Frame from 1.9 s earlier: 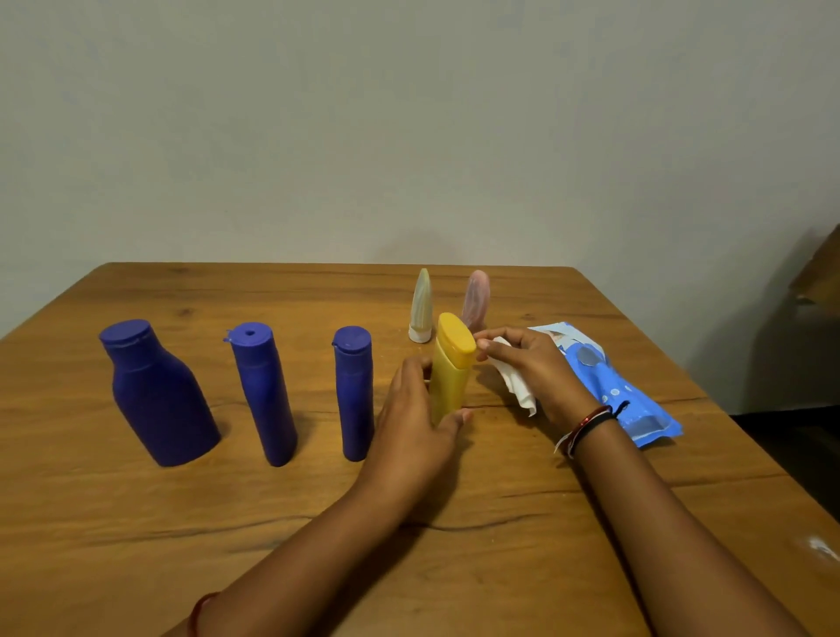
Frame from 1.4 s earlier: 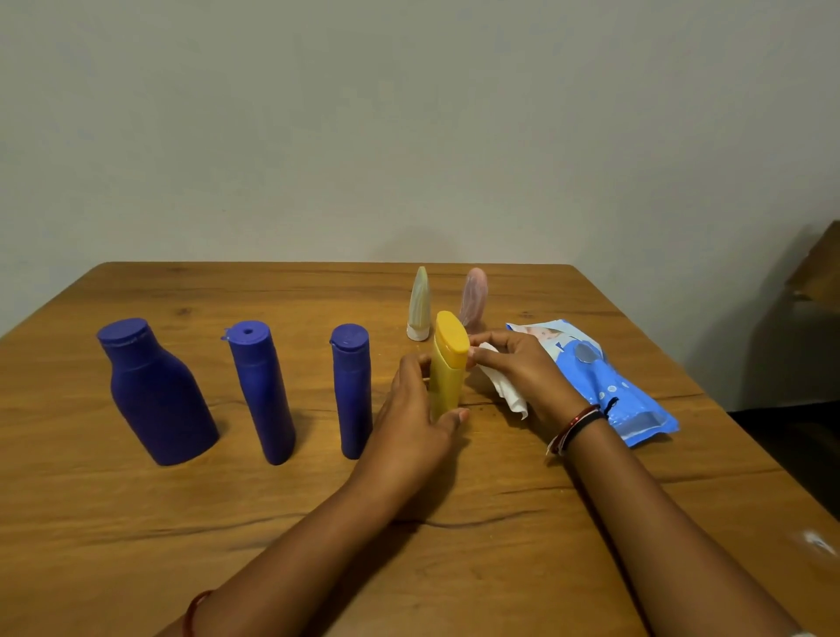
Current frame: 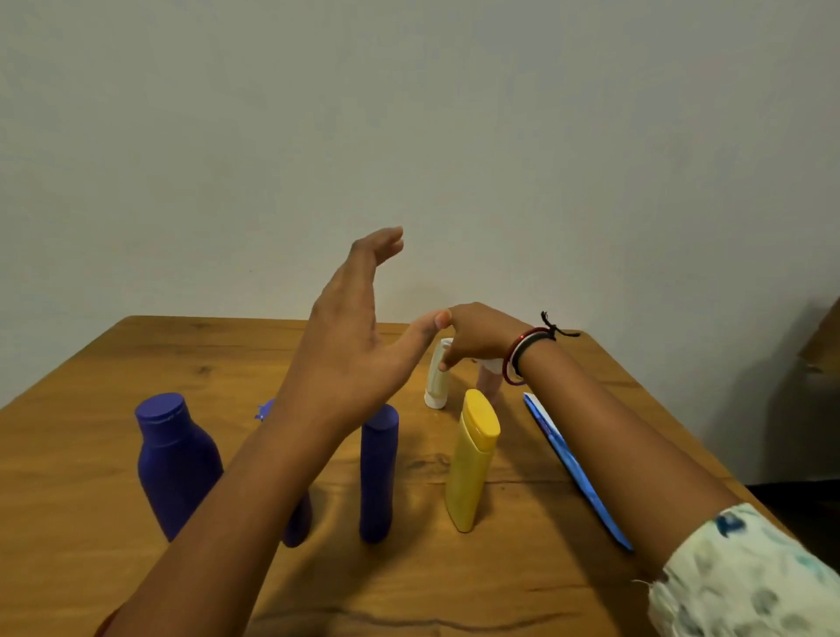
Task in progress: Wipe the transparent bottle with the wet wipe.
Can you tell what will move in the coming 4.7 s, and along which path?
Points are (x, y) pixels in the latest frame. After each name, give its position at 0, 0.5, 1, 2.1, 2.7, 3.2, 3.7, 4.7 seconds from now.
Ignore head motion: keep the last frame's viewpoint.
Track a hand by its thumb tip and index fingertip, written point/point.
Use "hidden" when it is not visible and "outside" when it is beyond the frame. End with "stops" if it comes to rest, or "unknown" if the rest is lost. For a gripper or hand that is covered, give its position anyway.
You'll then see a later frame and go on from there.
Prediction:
translucent yellow-green bottle with white cap: (438, 374) (437, 374) (471, 247) (416, 226) (414, 209) (444, 249) (437, 242) (419, 260)
white wet wipe: (488, 364) (506, 336) (535, 291) (503, 247) (399, 252) (528, 249) (506, 246) (450, 249)
left hand: (451, 312)/(404, 222) (442, 325)/(397, 239) (389, 275)/(393, 244) (348, 220)/(359, 217) (351, 225)/(361, 219) (389, 251)/(396, 234) (394, 253)/(392, 223) (413, 280)/(403, 244)
right hand: (436, 363)/(432, 329) (436, 363)/(432, 339) (487, 254)/(499, 202) (497, 242)/(499, 208) (401, 279)/(382, 224) (514, 256)/(510, 216) (495, 260)/(490, 218) (441, 258)/(432, 214)

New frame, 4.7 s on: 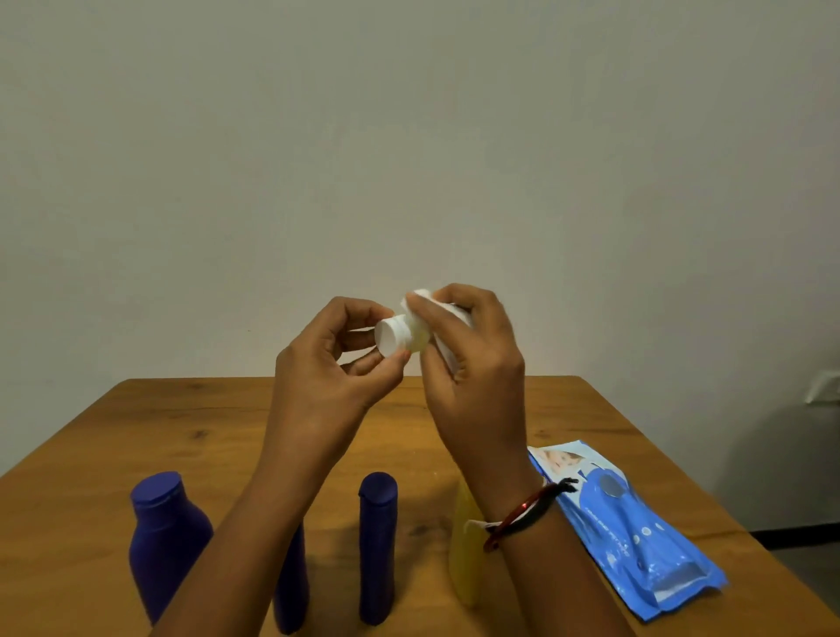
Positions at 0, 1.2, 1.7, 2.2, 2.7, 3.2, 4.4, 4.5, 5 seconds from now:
translucent yellow-green bottle with white cap: (413, 332) (425, 314) (429, 314) (413, 326) (413, 321) (409, 323) (405, 322) (409, 322) (419, 327)
white wet wipe: (442, 320) (488, 309) (498, 311) (475, 347) (469, 354) (463, 360) (479, 334) stops
left hand: (408, 351)/(398, 318) (376, 330)/(379, 329) (379, 329)/(378, 326) (379, 362)/(373, 320) (384, 352)/(379, 314) (362, 320)/(379, 309) (357, 328)/(371, 314) (364, 333)/(376, 314) (374, 331)/(382, 315)
right hand: (434, 329)/(424, 289) (485, 318)/(477, 278) (491, 313)/(482, 275) (478, 308)/(480, 294) (452, 323)/(478, 302) (448, 326)/(468, 307) (469, 328)/(463, 297) (471, 329)/(467, 299) (475, 334)/(468, 300)

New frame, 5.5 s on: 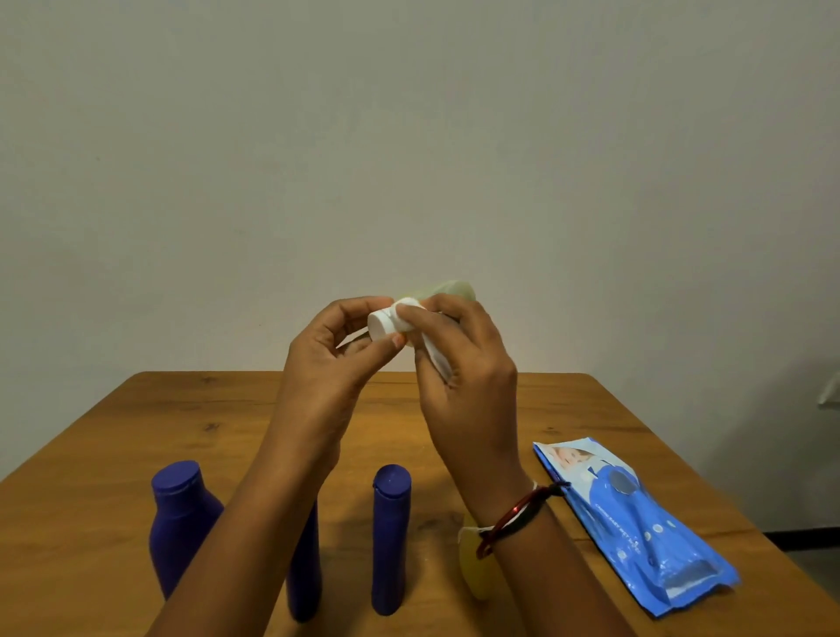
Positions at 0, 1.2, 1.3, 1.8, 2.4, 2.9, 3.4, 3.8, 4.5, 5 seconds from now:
translucent yellow-green bottle with white cap: (423, 299) (420, 336) (410, 335) (446, 312) (447, 313) (449, 318) (441, 296) (469, 330) (540, 348) (612, 443)
white wet wipe: (428, 339) (442, 334) (435, 336) (534, 321) (541, 310) (523, 314) (444, 331) (539, 328) (592, 380) (585, 427)
left hand: (398, 335)/(392, 303) (424, 358)/(413, 325) (419, 351)/(408, 323) (399, 340)/(398, 315) (400, 338)/(400, 315) (412, 347)/(407, 317) (402, 342)/(396, 310) (436, 362)/(425, 331) (524, 401)/(497, 373) (640, 505)/(623, 442)
right hand: (419, 342)/(411, 302) (442, 333)/(421, 297) (435, 341)/(413, 300) (525, 299)/(523, 274) (529, 297)/(525, 272) (513, 311)/(509, 275) (441, 341)/(422, 299) (526, 317)/(522, 282) (571, 351)/(593, 328) (600, 396)/(595, 381)

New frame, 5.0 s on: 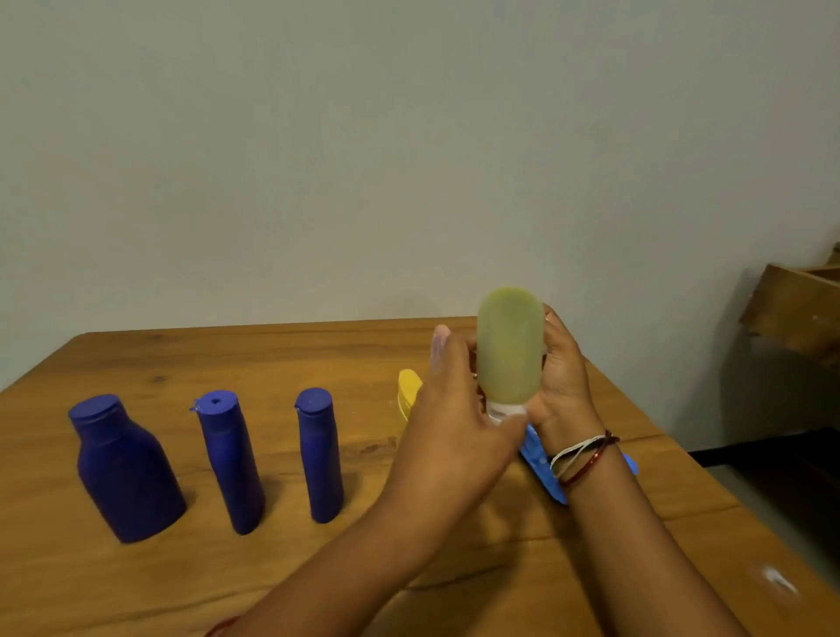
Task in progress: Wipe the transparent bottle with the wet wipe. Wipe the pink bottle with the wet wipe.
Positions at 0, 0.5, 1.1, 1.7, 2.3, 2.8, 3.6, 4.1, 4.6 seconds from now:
translucent yellow-green bottle with white cap: (509, 352) (483, 441) (487, 438) (455, 438) stops
pink squeeze bottle: (440, 347) (440, 347) (440, 347) (441, 351) (442, 355) (392, 222) (316, 209) (324, 211) (344, 227)
white wet wipe: (500, 346) (506, 380) (513, 380) hidden hidden (452, 251) (411, 251) (399, 216) (422, 225)
left hand: (530, 403)/(512, 346) (506, 468)/(471, 417) (506, 461)/(463, 387) (496, 322)/(443, 246) (422, 278)/(366, 222) (318, 226)/(308, 213) (281, 234)/(277, 231) (284, 233)/(300, 242) (304, 251)/(311, 254)
right hand: (511, 316)/(510, 304) (497, 368)/(497, 353) (503, 364)/(502, 350) (466, 320)/(469, 335) (442, 323)/(459, 334) (428, 196)/(422, 208) (397, 226)/(400, 192) (392, 219)/(391, 177) (417, 229)/(404, 192)

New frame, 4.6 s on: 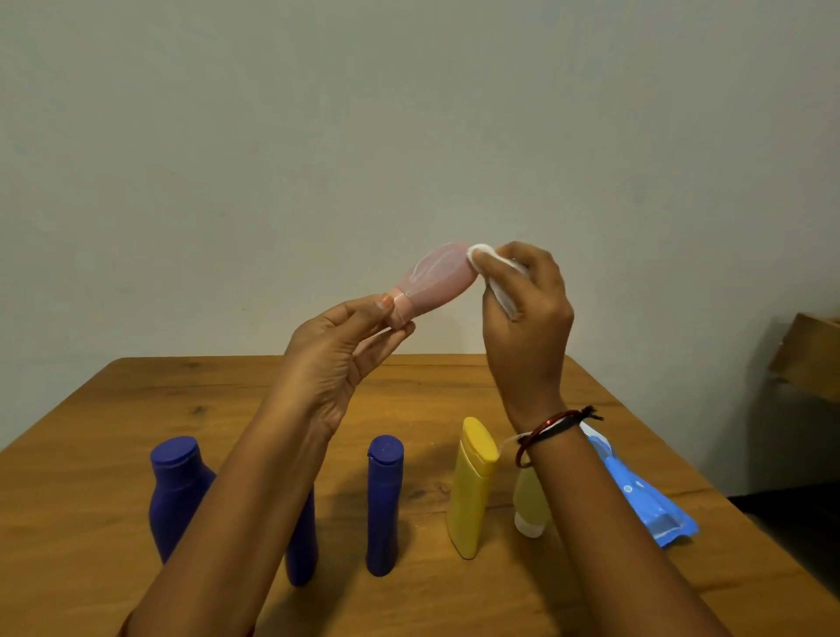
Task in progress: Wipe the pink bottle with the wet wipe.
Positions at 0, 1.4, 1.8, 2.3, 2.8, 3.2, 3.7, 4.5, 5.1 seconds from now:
pink squeeze bottle: (434, 281) (433, 311) (433, 304) (419, 286) (406, 285) (416, 288) (427, 290) (425, 304) (433, 317)
white wet wipe: (499, 278) (487, 300) (507, 307) (484, 317) (450, 308) (451, 311) (498, 298) (470, 308) (480, 306)
left hand: (387, 301)/(393, 303) (421, 331)/(408, 305) (413, 330)/(407, 299) (401, 303)/(383, 262) (385, 295)/(377, 275) (394, 307)/(383, 298) (397, 313)/(384, 292) (412, 326)/(399, 288) (420, 338)/(425, 300)
right hand: (492, 281)/(484, 247) (482, 298)/(473, 270) (491, 296)/(486, 270) (478, 289)/(478, 269) (434, 300)/(436, 270) (443, 317)/(440, 281) (489, 296)/(487, 266) (462, 308)/(456, 276) (470, 305)/(465, 274)

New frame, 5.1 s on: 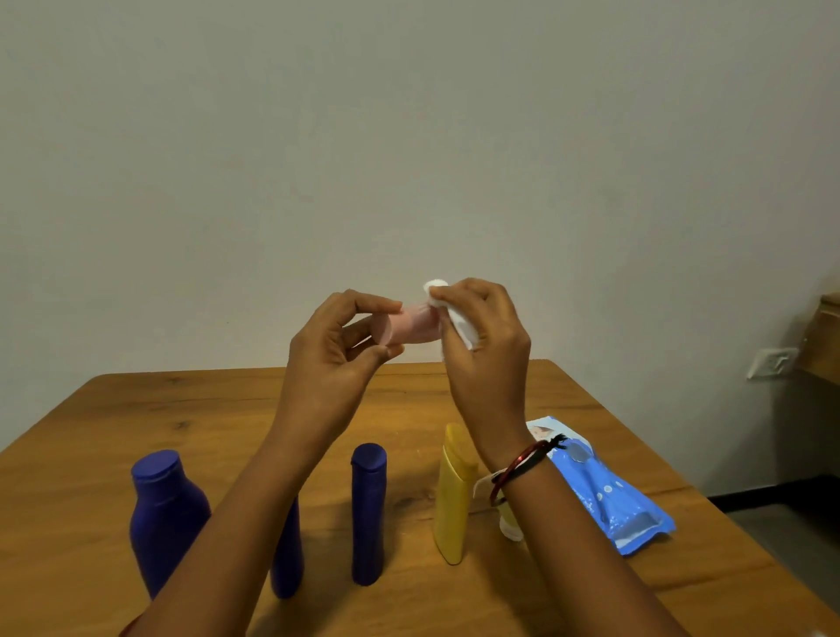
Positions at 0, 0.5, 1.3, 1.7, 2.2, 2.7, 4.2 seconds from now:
pink squeeze bottle: (408, 326) (417, 306) (403, 313) (395, 337) (369, 312) (377, 322) (373, 312)
white wet wipe: (455, 314) (491, 308) (459, 296) (430, 309) (416, 321) (418, 336) (403, 319)
left hand: (397, 346)/(401, 309) (387, 340)/(386, 303) (382, 317)/(370, 277) (379, 317)/(344, 261) (396, 319)/(332, 244) (394, 323)/(335, 242) (370, 302)/(366, 290)
right hand: (445, 313)/(440, 283) (481, 296)/(479, 266) (445, 279)/(440, 253) (410, 296)/(399, 271) (417, 322)/(386, 301) (423, 339)/(392, 321) (402, 315)/(391, 282)

